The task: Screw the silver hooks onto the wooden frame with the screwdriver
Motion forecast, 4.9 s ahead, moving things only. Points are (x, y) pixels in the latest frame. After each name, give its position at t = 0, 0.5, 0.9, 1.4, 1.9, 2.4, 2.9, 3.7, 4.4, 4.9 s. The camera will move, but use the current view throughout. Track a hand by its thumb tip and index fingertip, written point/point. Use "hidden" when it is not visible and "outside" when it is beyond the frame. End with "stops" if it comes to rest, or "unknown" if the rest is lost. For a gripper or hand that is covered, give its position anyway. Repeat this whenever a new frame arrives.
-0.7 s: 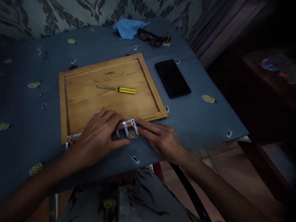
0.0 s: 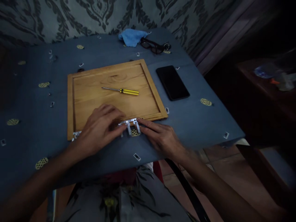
left hand: (125, 124)/(126, 119) (58, 103)/(62, 106) (57, 102)/(61, 102) (63, 101)/(67, 101) (66, 97)/(61, 94) (60, 97)/(53, 92) (33, 96)/(26, 92) (56, 96)/(53, 93) (61, 104)/(60, 102) (61, 109)/(59, 106)
right hand: (146, 131)/(133, 128) (147, 130)/(132, 126) (147, 127)/(130, 124) (147, 126)/(131, 123) (146, 125)/(130, 123) (146, 124)/(130, 123) (147, 124)/(130, 123) (150, 128)/(134, 124) stops

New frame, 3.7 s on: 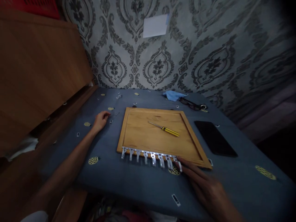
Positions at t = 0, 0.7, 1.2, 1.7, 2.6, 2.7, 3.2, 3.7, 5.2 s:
small metal screw: hidden hidden hidden hidden hidden hidden (128, 129) (172, 152) (181, 158)
left hand: (112, 116)/(110, 113) (113, 122)/(112, 120) (113, 125)/(112, 123) (108, 125)/(112, 128) (114, 125)/(112, 123) (114, 125)/(112, 123) (129, 131)/(126, 127) (172, 151)/(170, 153) (181, 158)/(178, 159)

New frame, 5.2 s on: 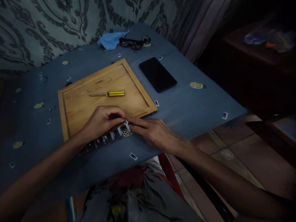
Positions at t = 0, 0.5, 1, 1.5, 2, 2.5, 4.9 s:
left hand: (126, 119)/(125, 121) (127, 119)/(124, 118) (128, 119)/(125, 118) (126, 120)/(123, 120) (125, 118)/(127, 119) (125, 118)/(124, 118) (144, 154)/(154, 159)

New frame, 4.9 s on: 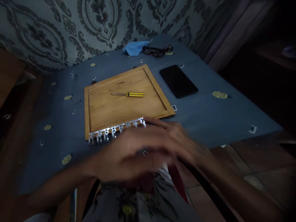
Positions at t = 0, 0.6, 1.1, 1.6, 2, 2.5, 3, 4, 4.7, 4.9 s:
small metal screw: (76, 102) (76, 102) (76, 102) (76, 102) (76, 102) hidden hidden hidden (124, 120) (140, 120)
left hand: (168, 146)/(177, 153) (143, 120)/(142, 120) (141, 119)/(142, 121) (141, 120)/(141, 120) (129, 115)/(130, 117) (80, 99)/(78, 98) (81, 104)/(79, 101) (76, 108)/(77, 109) (123, 117)/(121, 120) (140, 120)/(136, 123)

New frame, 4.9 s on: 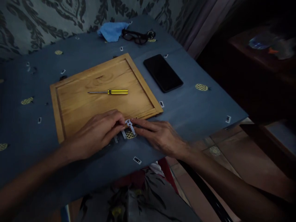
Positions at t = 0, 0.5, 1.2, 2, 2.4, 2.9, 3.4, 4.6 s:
yellow and black screwdriver: (110, 92) (110, 92) (110, 92) (110, 92) (110, 92) (110, 92) (110, 92) (126, 94)
left hand: (125, 125)/(122, 129) (128, 123)/(124, 128) (125, 119)/(121, 124) (133, 135)/(127, 122) (133, 133)/(127, 123) (133, 132)/(127, 124) (135, 135)/(128, 126) (136, 134)/(126, 126)
right hand: (144, 130)/(130, 129) (143, 130)/(131, 128) (146, 129)/(130, 129) (142, 132)/(130, 130) (143, 132)/(129, 131) (142, 133)/(129, 130) (149, 126)/(131, 124) (120, 72)/(129, 78)

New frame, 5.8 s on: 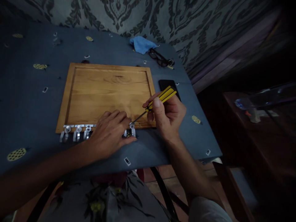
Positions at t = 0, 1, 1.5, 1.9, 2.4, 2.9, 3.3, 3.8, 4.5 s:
yellow and black screwdriver: (152, 106) (147, 110) (148, 108) (146, 109) (146, 111) (143, 109) (142, 107) (146, 108) (145, 109)
right hand: (155, 98)/(148, 102) (139, 114)/(142, 110) (150, 106)/(147, 100) (146, 106)/(146, 101) (139, 112)/(150, 107) (136, 111)/(145, 107) (137, 108)/(138, 100) (143, 105)/(146, 100) (138, 109)/(149, 107)

